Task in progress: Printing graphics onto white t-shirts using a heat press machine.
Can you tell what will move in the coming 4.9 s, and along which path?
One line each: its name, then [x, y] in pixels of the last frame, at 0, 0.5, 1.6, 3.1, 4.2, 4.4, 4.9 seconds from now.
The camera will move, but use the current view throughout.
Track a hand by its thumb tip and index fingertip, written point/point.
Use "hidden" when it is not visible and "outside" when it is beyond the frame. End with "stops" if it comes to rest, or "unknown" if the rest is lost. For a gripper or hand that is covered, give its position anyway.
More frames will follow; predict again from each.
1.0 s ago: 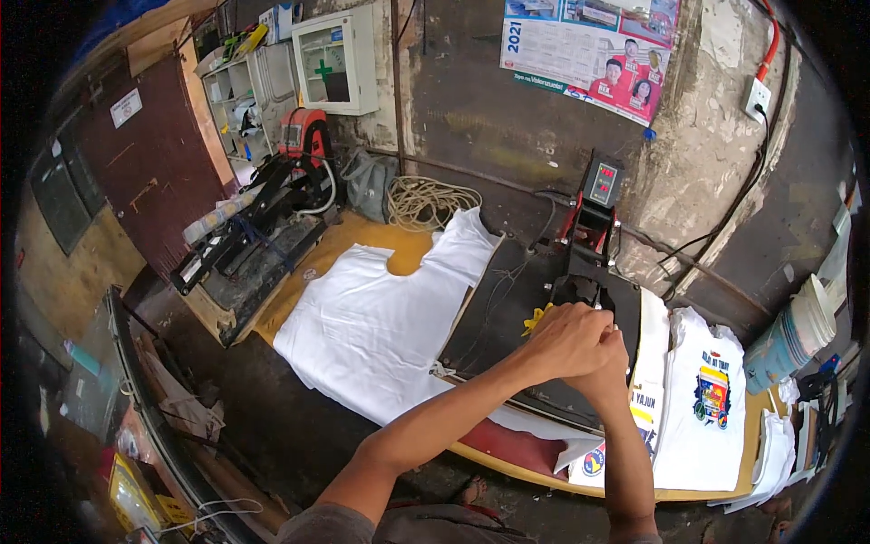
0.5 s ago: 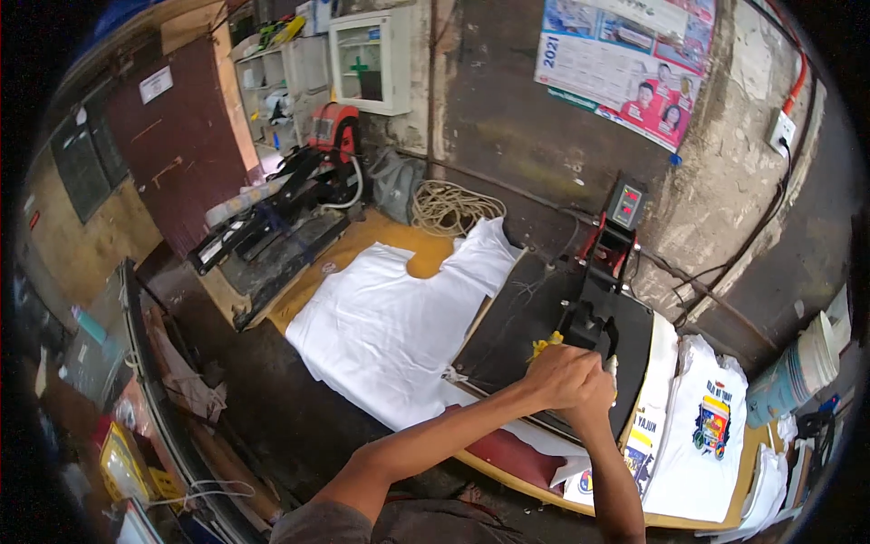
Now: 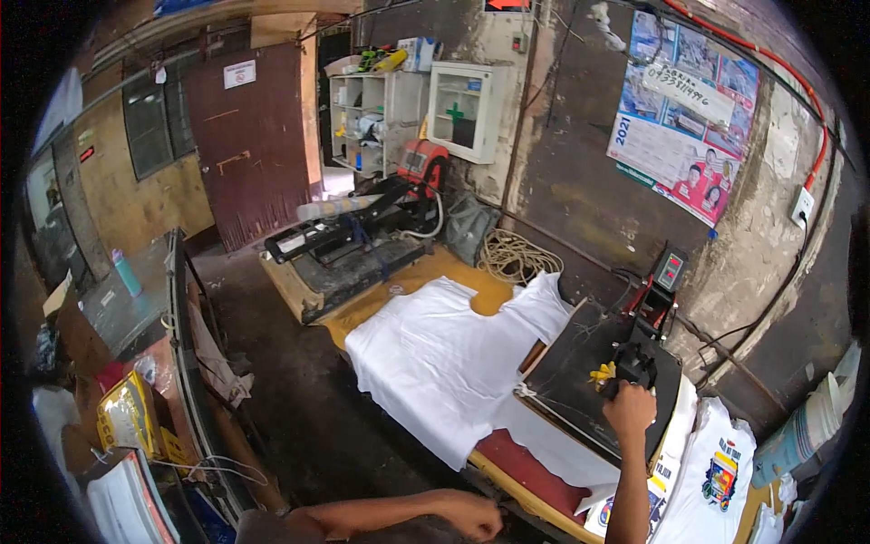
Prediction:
left hand: [476, 542]/[481, 539] outside outside outside outside outside outside

